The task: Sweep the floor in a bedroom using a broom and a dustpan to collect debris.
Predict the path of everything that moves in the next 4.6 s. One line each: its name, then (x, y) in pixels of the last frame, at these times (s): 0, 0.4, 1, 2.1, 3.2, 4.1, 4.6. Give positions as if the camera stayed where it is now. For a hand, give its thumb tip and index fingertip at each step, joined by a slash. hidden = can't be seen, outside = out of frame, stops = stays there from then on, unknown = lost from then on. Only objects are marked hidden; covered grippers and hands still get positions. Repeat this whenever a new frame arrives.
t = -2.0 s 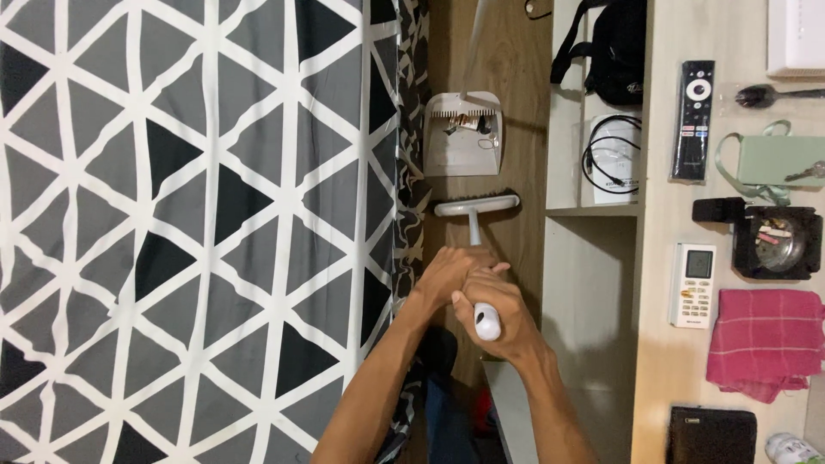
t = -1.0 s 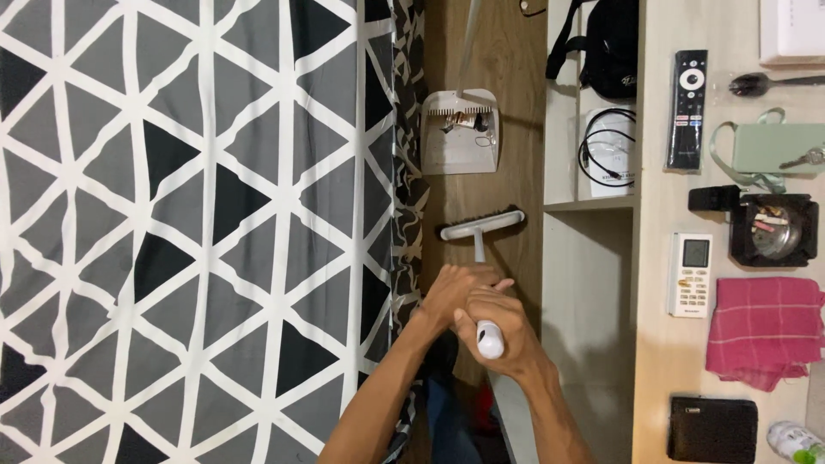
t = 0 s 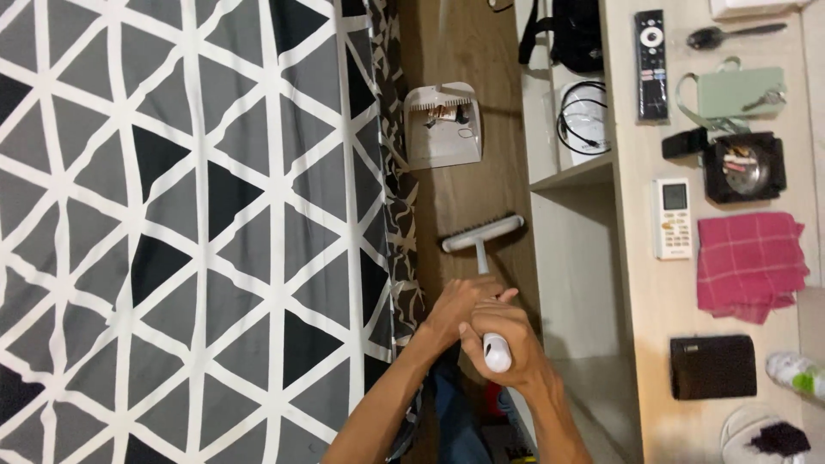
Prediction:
white broom with black bristles: (482, 262) (485, 346) (452, 323) (459, 173) (462, 268) (446, 345) (444, 232)
left hand: (512, 295)/(489, 304) (503, 374)/(477, 376) (478, 350)/(450, 355) (490, 221)/(479, 222) (501, 293)/(476, 303) (465, 377)/(458, 368) (468, 271)/(458, 268)
right hand: (464, 326)/(488, 344) (440, 404)/(456, 419) (421, 381)/(441, 395) (451, 238)/(466, 255) (453, 325)/(474, 343) (412, 408)/(430, 421) (423, 303)/(439, 316)

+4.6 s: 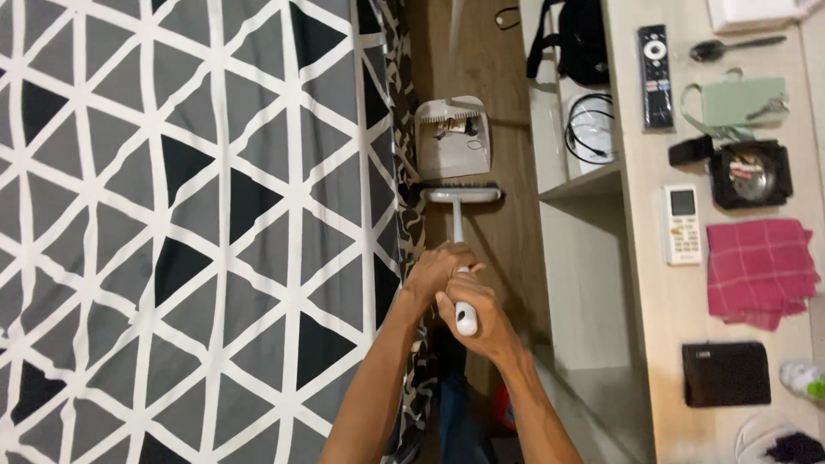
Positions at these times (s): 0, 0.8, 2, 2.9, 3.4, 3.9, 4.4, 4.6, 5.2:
white broom with black bristles: (458, 229) (450, 268) outside outside outside outside outside outside outside
left hand: (480, 270)/(470, 267) (473, 317)/(466, 303) outside/(454, 460) outside outside outside outside outside outside
right hand: (439, 294)/(454, 307) (424, 319)/(446, 328) outside outside outside outside outside outside outside

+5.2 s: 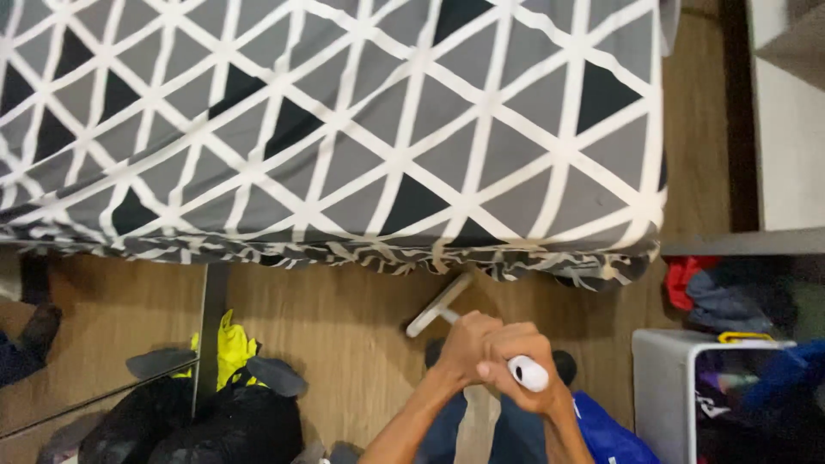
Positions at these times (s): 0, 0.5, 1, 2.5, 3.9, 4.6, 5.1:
white broom with black bristles: (451, 316) (350, 322) (446, 313) (264, 325) (341, 303) (406, 331) (481, 324)
left hand: (511, 342)/(490, 342) (418, 310)/(408, 320) (511, 338)/(496, 338) (331, 343)/(328, 335) (400, 318)/(392, 318) (474, 353)/(469, 351) (539, 345)/(533, 341)
right hand: (481, 363)/(509, 372) (412, 317)/(420, 333) (481, 339)/(504, 358) (313, 356)/(312, 357) (372, 319)/(376, 321) (477, 362)/(482, 374) (531, 339)/(539, 350)

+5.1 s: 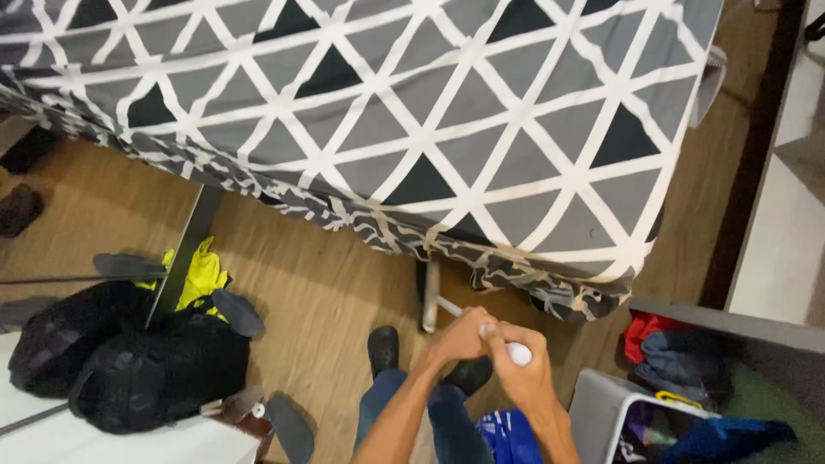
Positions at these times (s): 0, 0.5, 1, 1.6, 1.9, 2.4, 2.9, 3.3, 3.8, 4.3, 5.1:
white broom with black bristles: (451, 307) (470, 306) (398, 297) (415, 301) (477, 312) (465, 320) (416, 305) (491, 328) (479, 333) (590, 360) (421, 360)
left hand: (497, 341)/(492, 338) (511, 346)/(509, 339) (456, 328)/(449, 324) (459, 336)/(451, 329) (506, 351)/(503, 350) (483, 371)/(479, 360) (457, 345)/(454, 340) (524, 377)/(519, 366) (532, 397)/(524, 391) (630, 430)/(626, 419) (466, 405)/(465, 401)
right hand: (493, 330)/(496, 343) (489, 328)/(506, 346) (436, 321)/(444, 338) (440, 320)/(441, 330) (472, 331)/(479, 343) (438, 358)/(450, 371) (445, 341)/(453, 356) (500, 372)/(505, 369) (558, 405)/(563, 429) (641, 430)/(639, 430) (465, 433)/(474, 446)

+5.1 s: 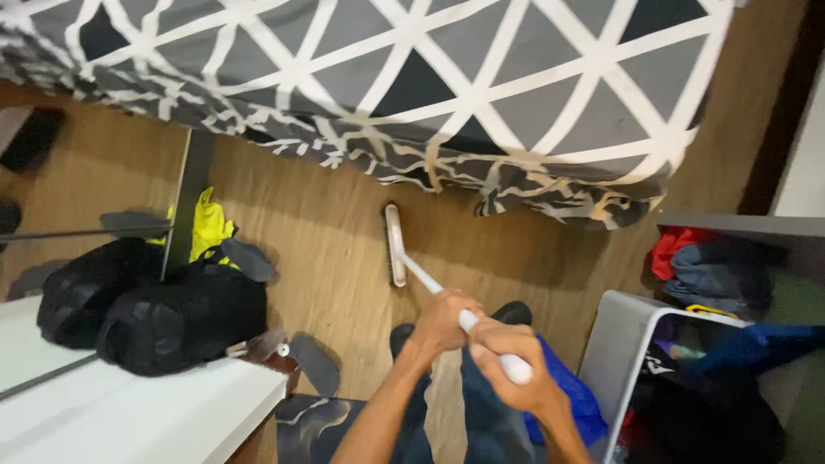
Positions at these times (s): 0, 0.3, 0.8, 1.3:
white broom with black bristles: (428, 280) (332, 293) (381, 307) (525, 329)
left hand: (481, 326)/(480, 321) (388, 325)/(381, 320) (428, 351)/(430, 336) (556, 363)/(534, 362)
right hand: (478, 346)/(488, 359) (361, 352)/(372, 363) (407, 364)/(409, 362) (523, 409)/(538, 428)

